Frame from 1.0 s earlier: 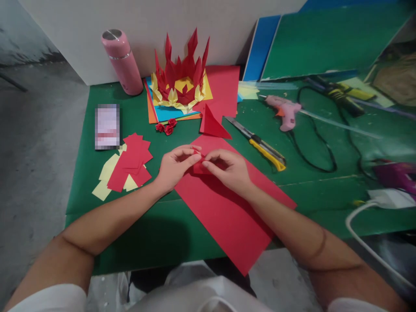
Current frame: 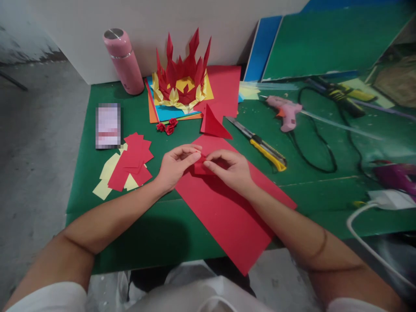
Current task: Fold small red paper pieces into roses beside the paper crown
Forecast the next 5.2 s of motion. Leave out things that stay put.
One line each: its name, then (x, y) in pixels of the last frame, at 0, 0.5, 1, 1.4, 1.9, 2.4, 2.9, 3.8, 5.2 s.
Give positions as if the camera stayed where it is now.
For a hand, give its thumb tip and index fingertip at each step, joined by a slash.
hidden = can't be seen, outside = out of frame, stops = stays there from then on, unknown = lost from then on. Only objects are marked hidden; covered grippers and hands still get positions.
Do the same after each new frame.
small creased red origami paper: (202, 166) (200, 166) (202, 155) (208, 159) (196, 151) (200, 145) (206, 149) (206, 152) (205, 157)
left hand: (202, 153)/(197, 154) (200, 152)/(192, 157) (207, 159)/(199, 146) (205, 157)/(200, 156) (200, 156)/(198, 146) (187, 139)/(195, 140) (199, 155)/(200, 141) (197, 156)/(195, 143) (185, 146)/(181, 146)
right hand: (204, 161)/(206, 164) (203, 163)/(205, 165) (207, 160)/(207, 160) (220, 158)/(221, 150) (215, 153)/(217, 152) (213, 154)/(217, 155) (214, 150)/(217, 153) (215, 153)/(214, 141) (221, 151)/(219, 147)

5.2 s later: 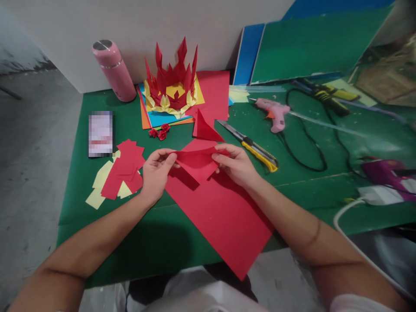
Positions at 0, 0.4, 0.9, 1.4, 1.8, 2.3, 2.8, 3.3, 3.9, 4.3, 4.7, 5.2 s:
small creased red origami paper: (197, 162) (195, 164) (197, 169) (206, 160) (206, 162) (205, 164) (206, 165) (206, 168) (204, 164) (201, 160) (194, 183) (171, 159)
left hand: (176, 152)/(173, 152) (186, 157)/(179, 148) (196, 166)/(183, 154) (198, 167)/(187, 163) (198, 166)/(188, 162) (197, 164)/(188, 162) (197, 164)/(189, 164) (202, 169)/(188, 173) (198, 166)/(184, 171) (195, 164)/(185, 166) (203, 175)/(199, 173) (167, 141)/(161, 146)
right hand: (212, 156)/(211, 151) (208, 162)/(202, 161) (206, 170)/(209, 163) (207, 160)/(214, 165) (201, 167)/(203, 166) (201, 166)/(205, 168) (200, 167)/(201, 166) (210, 154)/(216, 168) (228, 139)/(217, 143) (203, 164)/(216, 178) (197, 184)/(217, 190) (215, 157)/(218, 175)

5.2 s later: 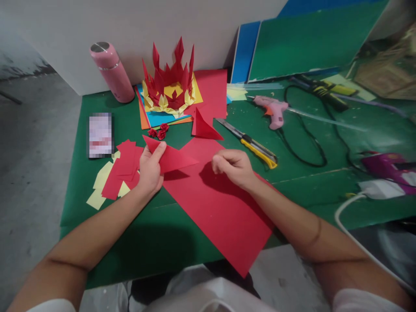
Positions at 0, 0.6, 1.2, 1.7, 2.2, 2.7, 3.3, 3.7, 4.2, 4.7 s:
small creased red origami paper: (170, 158) (186, 162) (200, 160) (204, 166) (205, 164) (200, 165) (200, 176) (200, 176) (198, 179) (196, 179)
left hand: (166, 140)/(160, 145) (182, 155)/(183, 147) (193, 164)/(184, 152) (184, 159)/(189, 163) (187, 160)/(187, 158) (194, 168)/(193, 168) (198, 168)/(197, 172) (197, 170)/(196, 171) (197, 168)/(191, 172) (199, 169)/(193, 170)
right hand: (214, 155)/(218, 172) (197, 173)/(195, 161) (209, 157)/(206, 152) (217, 158)/(210, 159) (214, 177)/(211, 157) (207, 163)/(202, 164) (202, 169)/(198, 168) (201, 169)/(200, 171) (196, 173)/(197, 168) (197, 171)/(199, 163)

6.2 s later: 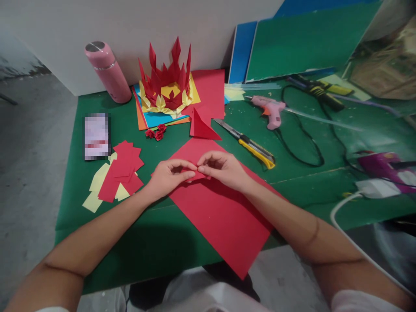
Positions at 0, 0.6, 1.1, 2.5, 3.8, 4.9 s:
left hand: (199, 173)/(194, 170) (200, 179)/(195, 172) (198, 173)/(194, 172) (193, 168)/(195, 164) stops
right hand: (196, 169)/(199, 166) (197, 170)/(201, 175) (195, 167)/(199, 168) (198, 167)/(202, 161) (202, 167)/(191, 159) (202, 163)/(201, 158)

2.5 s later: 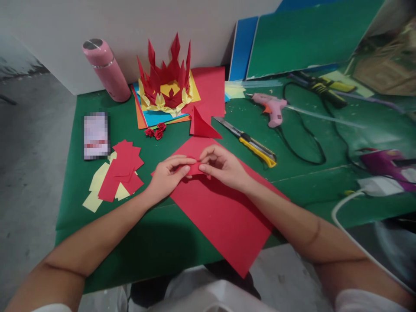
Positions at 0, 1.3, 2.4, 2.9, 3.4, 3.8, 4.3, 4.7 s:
left hand: (193, 166)/(195, 162) (195, 166)/(190, 163) (196, 167)/(189, 162) (196, 165)/(195, 159) (197, 167)/(194, 161) (198, 168)/(195, 161) (198, 168)/(197, 158) (132, 125)/(111, 109)
right hand: (198, 165)/(202, 160) (202, 166)/(191, 158) (202, 162)/(201, 156) (203, 162)/(201, 162) (201, 164)/(199, 165) stops

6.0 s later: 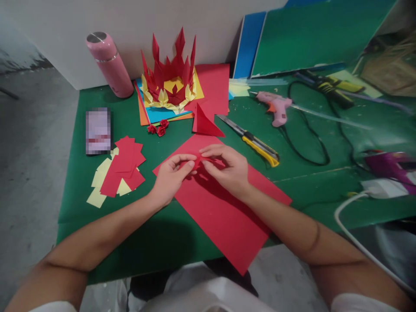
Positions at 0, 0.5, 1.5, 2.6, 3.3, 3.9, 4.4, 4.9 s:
small creased red origami paper: (198, 164) (197, 166) (198, 165) (193, 162) (196, 165) (193, 166) (193, 164) (189, 162)
left hand: (199, 160)/(195, 159) (200, 160)/(196, 159) (198, 161)/(197, 157) (197, 160)/(194, 153) (197, 160)/(196, 156) (197, 161)/(199, 157) (195, 162)/(195, 154) (196, 163)/(189, 146)
right hand: (204, 159)/(202, 158) (201, 160)/(198, 161) (203, 161)/(201, 161) (199, 165)/(190, 159) (202, 161)/(199, 163) (200, 164)/(194, 164) (201, 167)/(190, 161) (202, 166)/(199, 163)

